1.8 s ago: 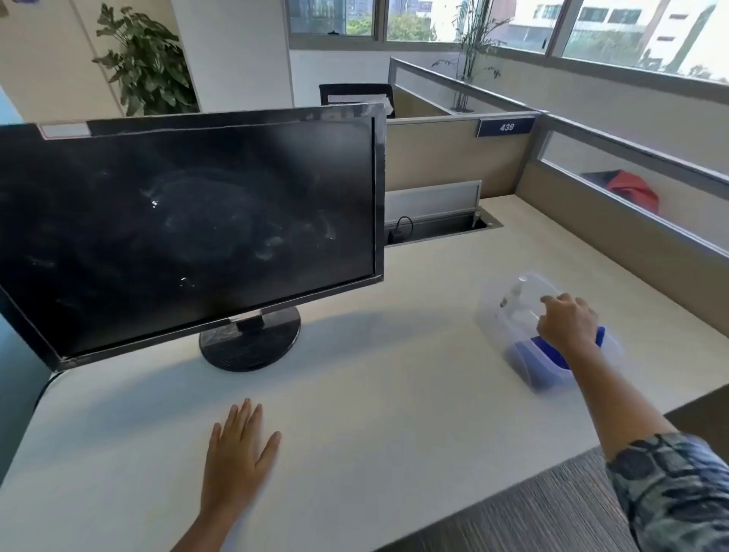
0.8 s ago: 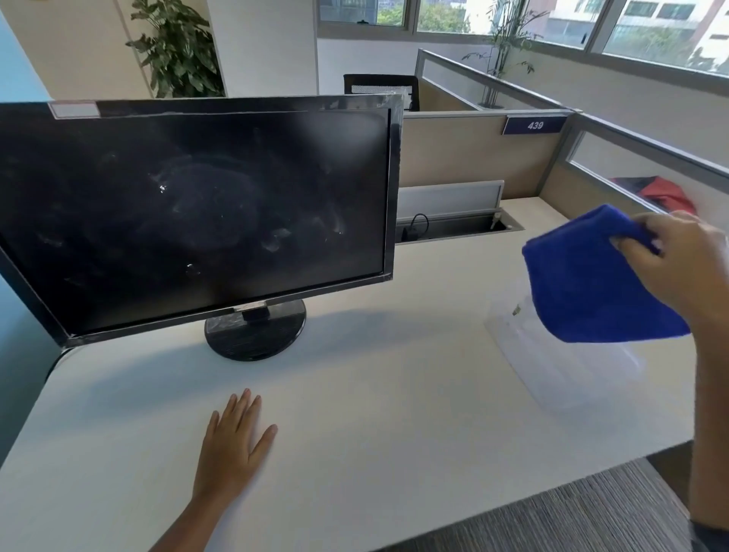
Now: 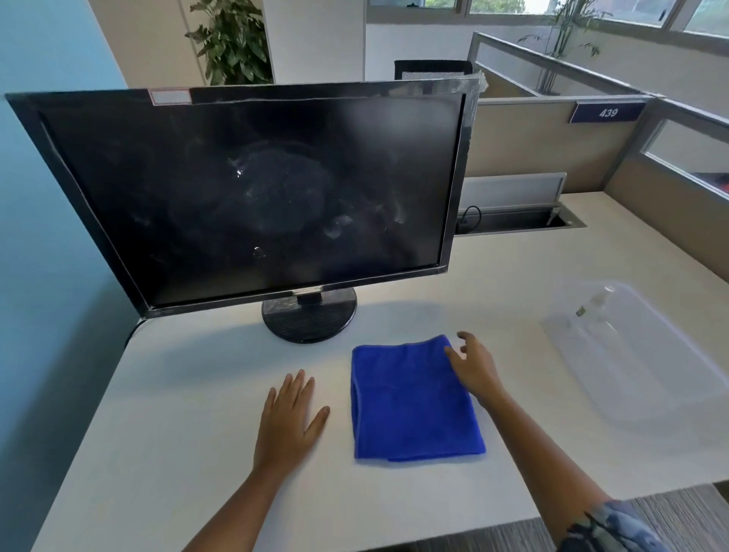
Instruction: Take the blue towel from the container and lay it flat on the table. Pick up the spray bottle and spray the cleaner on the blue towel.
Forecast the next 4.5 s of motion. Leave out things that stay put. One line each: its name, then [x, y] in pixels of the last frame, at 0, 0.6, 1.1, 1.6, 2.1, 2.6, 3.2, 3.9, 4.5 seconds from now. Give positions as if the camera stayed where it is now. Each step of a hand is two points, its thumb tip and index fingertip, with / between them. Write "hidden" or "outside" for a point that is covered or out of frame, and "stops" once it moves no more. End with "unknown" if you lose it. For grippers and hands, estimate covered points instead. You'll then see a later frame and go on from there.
small white spray bottle: [592, 304] [592, 304] [592, 304] [592, 304] [592, 304] [605, 291] [624, 273] [430, 386] [424, 387]
small clear bottle cap: [608, 290] [608, 290] [608, 290] [608, 290] [608, 290] hidden hidden [442, 357] [439, 361]
left hand: [324, 407]/[309, 381] [355, 395]/[341, 394] [384, 390]/[368, 364] [393, 429]/[365, 385] [406, 398]/[385, 367] [407, 397]/[383, 368] [406, 400]/[382, 367] [448, 397]/[426, 379] [439, 391]/[412, 361]
right hand: [446, 346]/[456, 334] [382, 407]/[406, 388] [383, 405]/[406, 388] [396, 396]/[410, 387] [406, 393]/[404, 373] [573, 284]/[583, 262] [635, 261]/[629, 245] [436, 363]/[433, 359] [429, 367]/[426, 363]

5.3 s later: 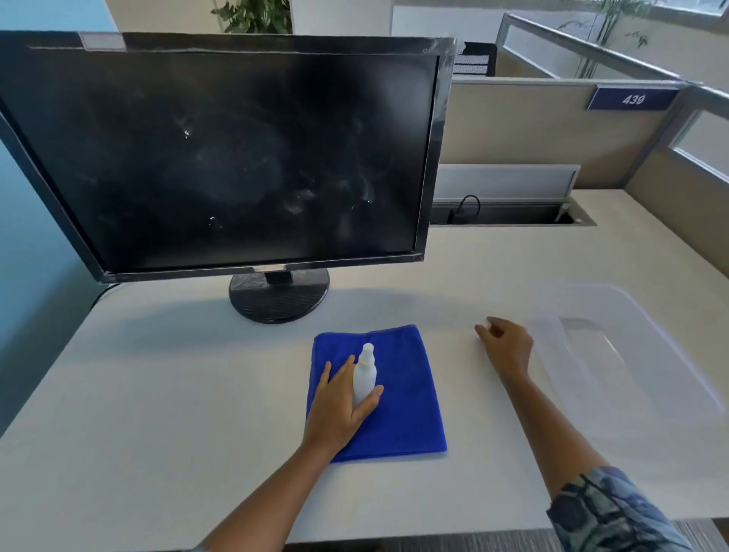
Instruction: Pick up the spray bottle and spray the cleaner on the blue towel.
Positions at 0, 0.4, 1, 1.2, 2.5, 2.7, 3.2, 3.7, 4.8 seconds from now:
small white spray bottle: [364, 376] [362, 374] [367, 368] [386, 375] [376, 394] [375, 397] [372, 401] [366, 394] [360, 395]
left hand: [382, 384]/[365, 361] [380, 384]/[365, 365] [376, 391]/[368, 360] [336, 377]/[326, 350] [325, 375]/[318, 354] [324, 375]/[317, 354] [323, 374]/[317, 355] [323, 374]/[318, 357] [314, 371]/[318, 362]
right hand: [479, 328]/[482, 332] [478, 330]/[496, 319] [362, 350]/[360, 350] [388, 339]/[372, 349] [356, 351]/[349, 368] [355, 353]/[347, 372] [355, 357]/[345, 373] [352, 351]/[348, 366] [347, 351]/[340, 374]

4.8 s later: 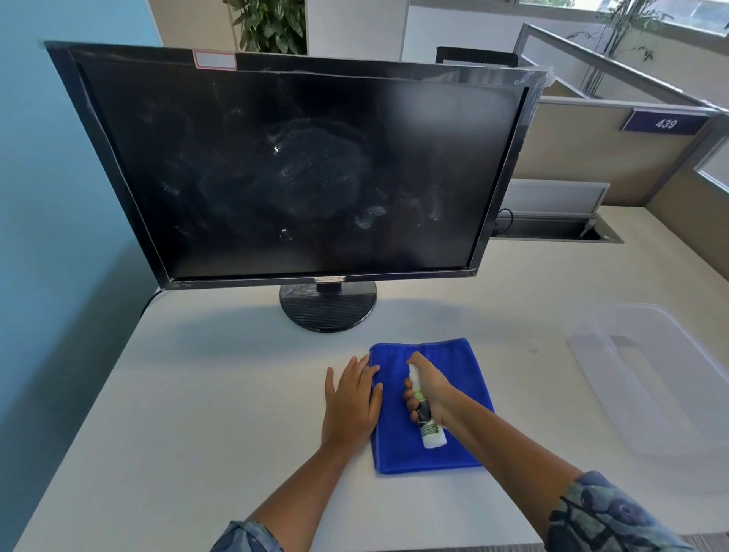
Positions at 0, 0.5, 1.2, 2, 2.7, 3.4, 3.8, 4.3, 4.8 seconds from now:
small white spray bottle: [425, 407] [431, 427] [457, 462] [478, 424] [461, 419] [454, 448] [492, 444] [493, 424] [471, 424]
left hand: [377, 383]/[375, 372] [380, 385]/[375, 372] [392, 396]/[382, 370] stops
right hand: [408, 363]/[407, 387] [407, 377]/[412, 408] [432, 414]/[442, 444] [453, 369]/[461, 404] [439, 378]/[444, 395] [429, 404]/[437, 426] [466, 388]/[477, 424] [472, 377]/[480, 402] [448, 380]/[455, 401]

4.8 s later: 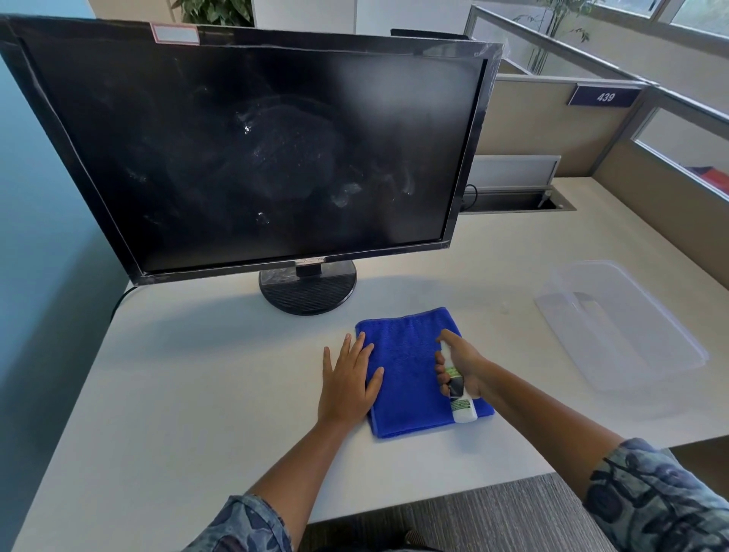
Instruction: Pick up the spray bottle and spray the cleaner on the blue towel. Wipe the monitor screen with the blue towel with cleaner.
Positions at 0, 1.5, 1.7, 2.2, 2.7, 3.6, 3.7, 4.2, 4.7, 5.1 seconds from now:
blue towel: [417, 372] [417, 372] [417, 372] [417, 372] [417, 372] [491, 232] [490, 182] [313, 176] [307, 153] [206, 153]
small white spray bottle: [457, 384] [536, 327] [534, 325] [530, 332] stops
left hand: [380, 366]/[369, 343] [382, 366]/[370, 348] [382, 366]/[371, 348] [384, 366]/[371, 346] [383, 364]/[371, 345] [303, 253]/[295, 232] [265, 196]/[257, 174] [95, 43]/[96, 12] [96, 47]/[102, 16] [89, 35]/[98, 12]
right hand: [433, 345]/[441, 362] [521, 313]/[534, 312] [518, 310]/[530, 304] [547, 283]/[582, 275] [437, 354]/[466, 334] [500, 213]/[484, 227] [481, 170]/[470, 180] [252, 180]/[270, 154] [274, 122]/[329, 89] [134, 114]/[213, 72]

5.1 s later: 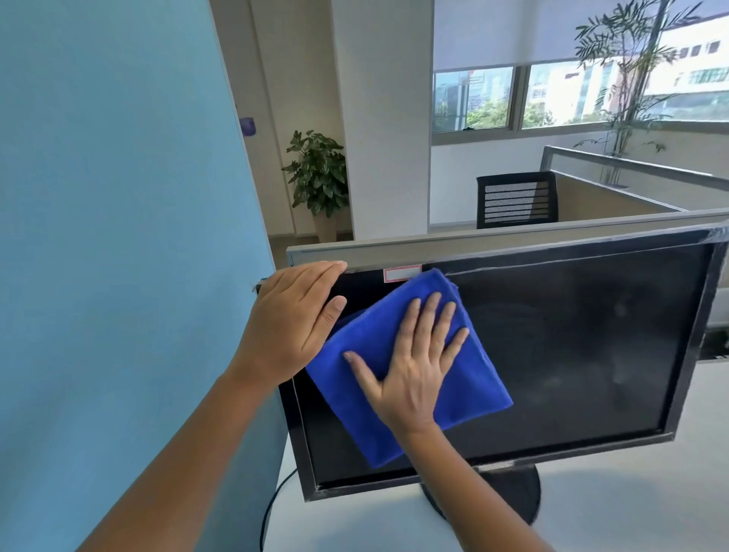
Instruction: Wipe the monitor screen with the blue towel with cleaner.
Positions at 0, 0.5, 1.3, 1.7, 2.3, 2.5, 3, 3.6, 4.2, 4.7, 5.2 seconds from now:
blue towel: [408, 366] [353, 406] [383, 388] [479, 356] [642, 325] [647, 341] [592, 428] [420, 459] [504, 383] [624, 386] [568, 432]
left hand: [339, 291]/[337, 263] [340, 289]/[340, 264] [335, 279]/[342, 264] [335, 278]/[343, 264] [330, 277]/[343, 264] [329, 277]/[342, 265] [330, 280]/[341, 266] [329, 279]/[341, 267] [333, 285]/[342, 266] [344, 292]/[343, 266] [356, 307]/[332, 269]
right hand: [351, 342]/[424, 295] [299, 416]/[308, 358] [334, 375]/[354, 317] [426, 341]/[473, 283] [596, 290]/[676, 258] [606, 306]/[681, 284] [556, 384]/[623, 369] [377, 470]/[392, 414] [457, 363]/[503, 314] [604, 348]/[667, 340] [553, 391]/[615, 387]

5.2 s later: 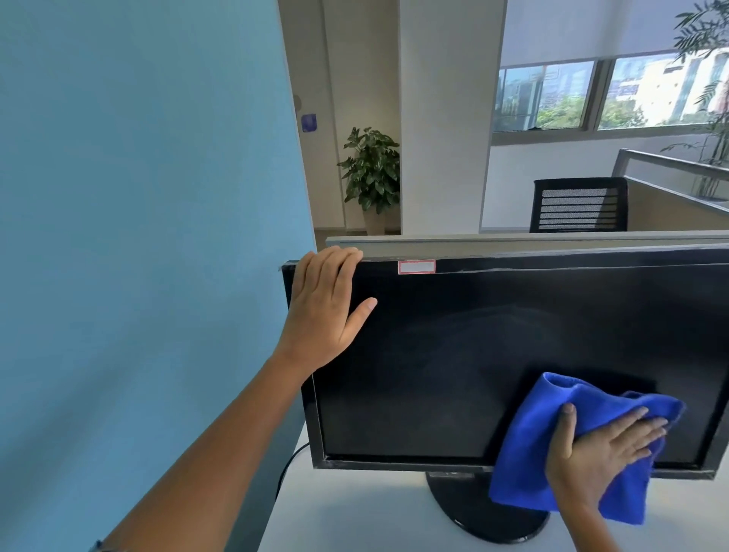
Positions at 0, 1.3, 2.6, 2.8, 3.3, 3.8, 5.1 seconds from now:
blue towel: [581, 447] [373, 485] [660, 518] [663, 519] [694, 410] [592, 391] [567, 393]
right hand: [569, 402]/[643, 409] [331, 500]/[326, 459] [684, 488]/[682, 492] [667, 487]/[673, 477] [668, 353]/[721, 333] [553, 331]/[622, 330] [493, 370]/[538, 332]

